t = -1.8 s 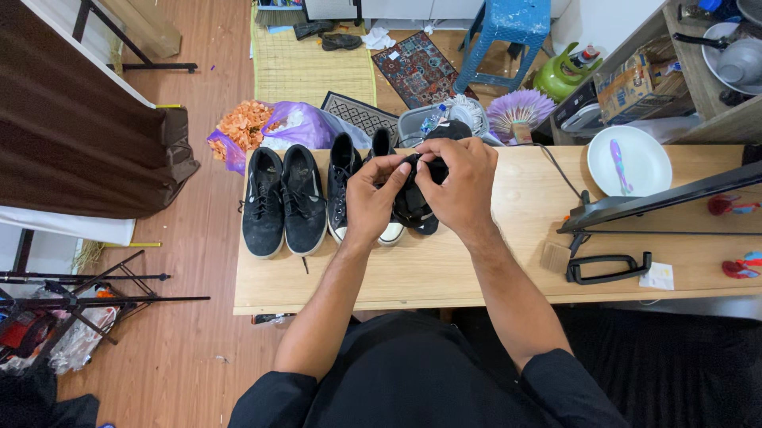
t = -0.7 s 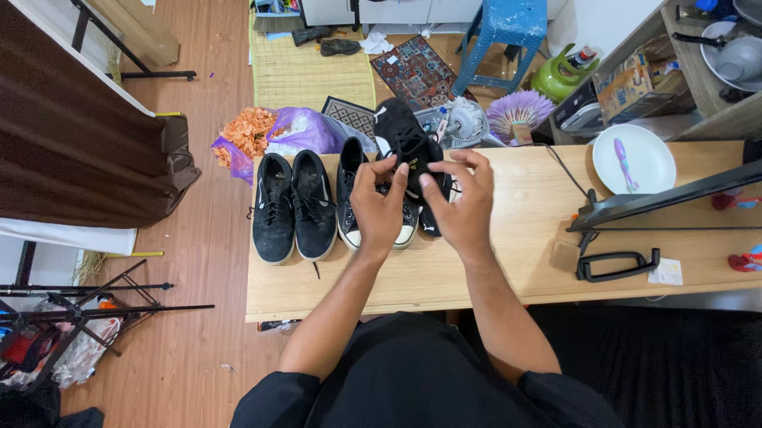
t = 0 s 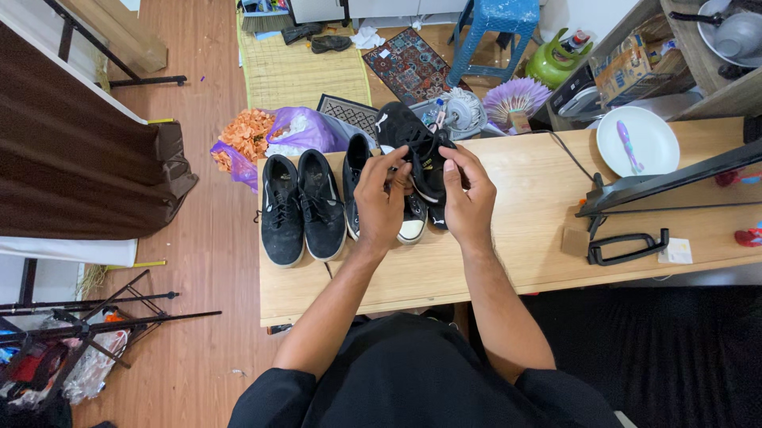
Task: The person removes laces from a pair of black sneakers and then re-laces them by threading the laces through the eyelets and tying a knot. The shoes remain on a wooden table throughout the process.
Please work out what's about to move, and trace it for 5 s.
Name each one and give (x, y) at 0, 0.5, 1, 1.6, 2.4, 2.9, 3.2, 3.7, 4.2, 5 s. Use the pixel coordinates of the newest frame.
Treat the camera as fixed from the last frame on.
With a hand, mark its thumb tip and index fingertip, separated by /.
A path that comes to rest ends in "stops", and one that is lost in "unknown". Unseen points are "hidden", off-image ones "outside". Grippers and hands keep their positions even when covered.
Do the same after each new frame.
small black Puma sneaker: (413, 145) (416, 156) (438, 145) (424, 163) (463, 154) (483, 148) (483, 153) (492, 158) (492, 159) (457, 147)
black shoelace: (417, 145) (416, 153) (426, 151) (405, 175) (382, 158) (363, 146) (474, 155) (498, 154) (499, 153) (478, 150)
left hand: (408, 169)/(406, 152) (382, 191)/(384, 186) (364, 180)/(375, 172) (386, 188)/(380, 181) (316, 158)/(312, 161) (278, 146)/(275, 134) (341, 141)/(319, 115) (502, 161)/(497, 151) (501, 158)/(491, 157) (477, 155)/(474, 149)
right hand: (448, 163)/(443, 152) (450, 166)/(446, 153) (472, 158)/(468, 145) (462, 161)/(472, 149) (507, 139)/(499, 140) (526, 131)/(518, 132) (525, 134)/(520, 137) (521, 147)/(521, 147) (519, 151)/(522, 150) (488, 154)/(480, 147)

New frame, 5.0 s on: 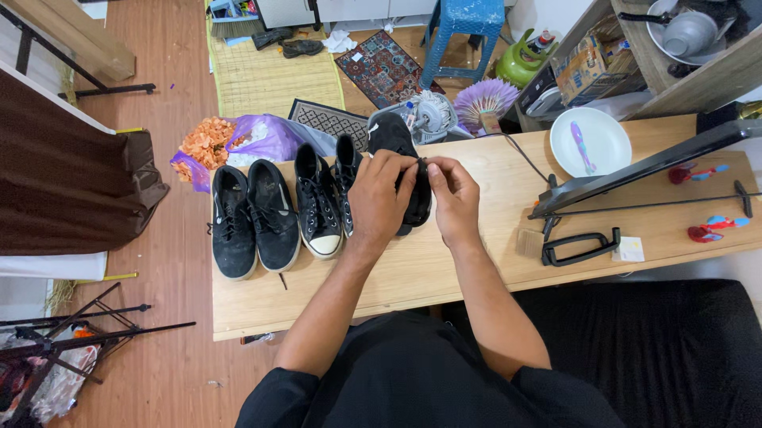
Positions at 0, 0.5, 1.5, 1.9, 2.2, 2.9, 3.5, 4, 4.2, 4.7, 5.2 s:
small black Puma sneaker: (399, 160) (384, 160) (319, 163) (317, 160) (342, 161) (393, 190) (425, 176) (431, 162) (432, 162) (423, 190) (406, 201)
black shoelace: (419, 163) (405, 166) (377, 187) (395, 187) (389, 184) (398, 165) (412, 169) (416, 165) (416, 162) (408, 184) (378, 165)
left hand: (415, 169)/(411, 163) (384, 185)/(379, 159) (296, 174)/(287, 169) (293, 168)/(285, 166) (313, 170)/(311, 165) (369, 174)/(368, 168) (407, 172)/(400, 163) (416, 172)/(410, 166) (415, 174)/(410, 166) (395, 182)/(392, 173) (370, 189)/(370, 181)
right hand: (432, 166)/(425, 159) (426, 167)/(419, 163) (457, 173)/(450, 174) (472, 171)/(469, 172) (421, 178)/(421, 169) (403, 165)/(406, 160) (414, 170)/(422, 169) (420, 169)/(426, 165) (419, 167)/(424, 157) (411, 173)/(393, 153) (378, 136)/(376, 123)

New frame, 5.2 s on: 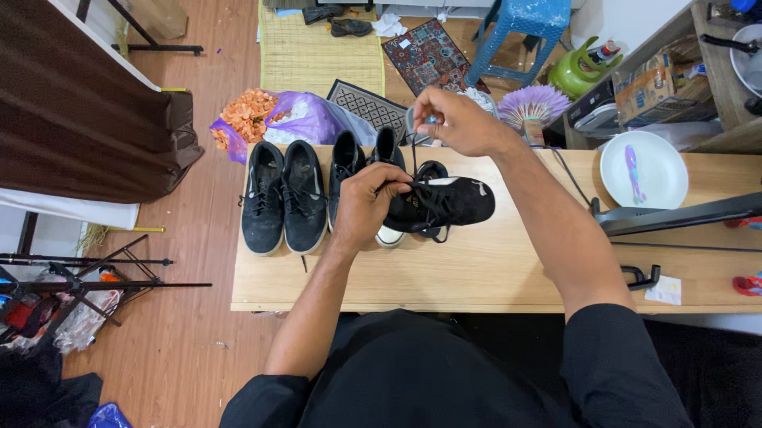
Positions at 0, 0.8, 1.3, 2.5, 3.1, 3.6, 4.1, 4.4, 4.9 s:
small black Puma sneaker: (438, 203) (407, 197) (400, 198) (411, 183) (408, 164) (416, 183) (426, 209) (451, 204) (478, 190)
black shoelace: (414, 160) (401, 179) (394, 184) (438, 178) (408, 159) (415, 183) (421, 199) (445, 201) (488, 180)
left hand: (404, 186)/(404, 177) (380, 182)/(378, 172) (375, 182)/(373, 173) (390, 174)/(385, 171) (395, 178)/(385, 179) (384, 169)/(371, 165) (380, 166)/(386, 159) (423, 162)/(435, 169) (490, 186)/(485, 176)
right hand: (418, 131)/(419, 118) (405, 164)/(412, 163) (394, 167)/(394, 169) (440, 197)/(434, 165) (424, 175)/(435, 150) (440, 177)/(436, 166) (452, 190)/(451, 181) (473, 180)/(472, 177) (502, 170)/(502, 161)

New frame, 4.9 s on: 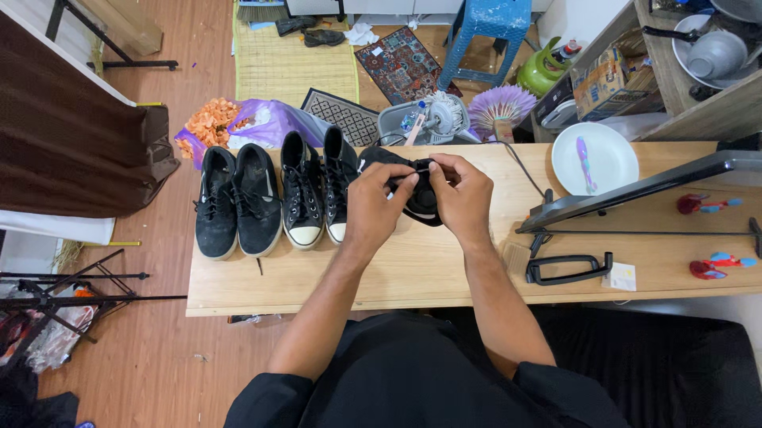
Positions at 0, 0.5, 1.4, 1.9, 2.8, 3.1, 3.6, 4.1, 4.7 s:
small black Puma sneaker: (407, 184) (406, 185) (362, 183) (355, 185) (353, 188) (353, 189) (350, 186) (349, 172) (344, 168)
black shoelace: (413, 174) (409, 180) (369, 170) (358, 165) (368, 176) stops
left hand: (415, 180)/(410, 170) (412, 178)/(405, 175) (368, 172)/(359, 167) (353, 169)/(348, 161) (361, 180)/(349, 177) (364, 182)/(352, 181) (363, 180)/(357, 174) (361, 180)/(357, 178) (361, 186)/(354, 174)
right hand: (432, 164)/(432, 156) (436, 154)/(442, 152) (402, 164)/(397, 169) (389, 168)/(389, 168) (381, 175)/(394, 174) (380, 175)/(395, 175) (374, 181)/(383, 167) (369, 183)/(376, 171) (369, 183)/(377, 173)

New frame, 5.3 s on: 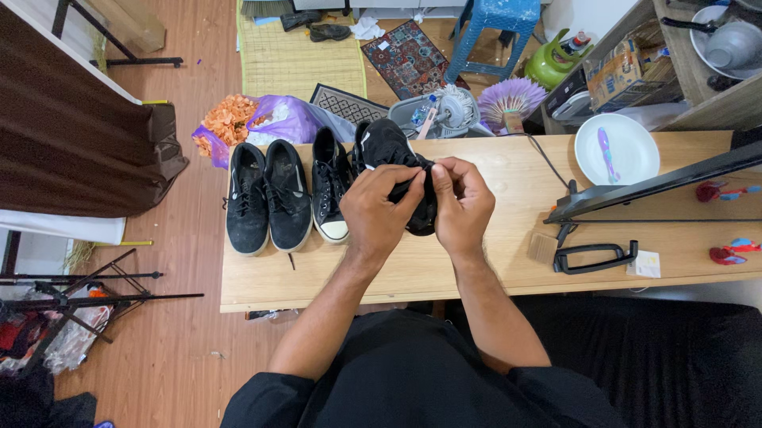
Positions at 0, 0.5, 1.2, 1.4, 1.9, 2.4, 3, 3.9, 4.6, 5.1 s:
small black Puma sneaker: (398, 166) (395, 164) (404, 161) (422, 161) (427, 145) (466, 154) (473, 177) (454, 191) (442, 189) (442, 189)
black shoelace: (426, 169) (420, 169) (436, 165) (459, 163) (469, 167) (459, 166) (456, 179) (450, 183) stops
left hand: (422, 177)/(415, 168) (418, 176)/(411, 170) (444, 204)/(430, 170) (446, 221)/(430, 196) (419, 210)/(409, 196) (411, 196)/(422, 185) (427, 179)/(421, 164) (446, 216)/(432, 195) (416, 209)/(417, 185) (356, 208)/(343, 179)
right hand: (436, 169)/(437, 164) (425, 175)/(430, 169) (453, 169)/(447, 166) (474, 165)/(465, 160) (528, 161)/(519, 161) (504, 160)/(501, 146) (505, 189)/(501, 177) (454, 214)/(454, 209) (424, 205)/(430, 180) (367, 202)/(379, 175)

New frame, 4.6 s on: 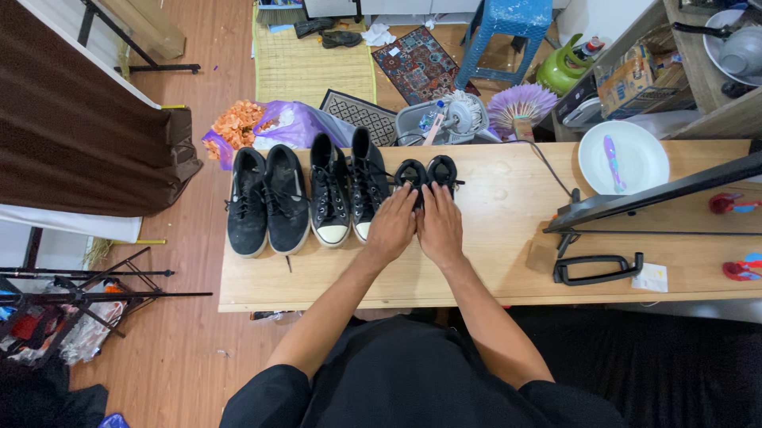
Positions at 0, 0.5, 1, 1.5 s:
left hand: (412, 214)/(414, 190) (352, 212)/(340, 184) (340, 213)/(330, 184) (328, 205)/(318, 177)
right hand: (419, 210)/(426, 185) (362, 207)/(376, 180) (352, 207)/(365, 179) (353, 198)/(368, 176)

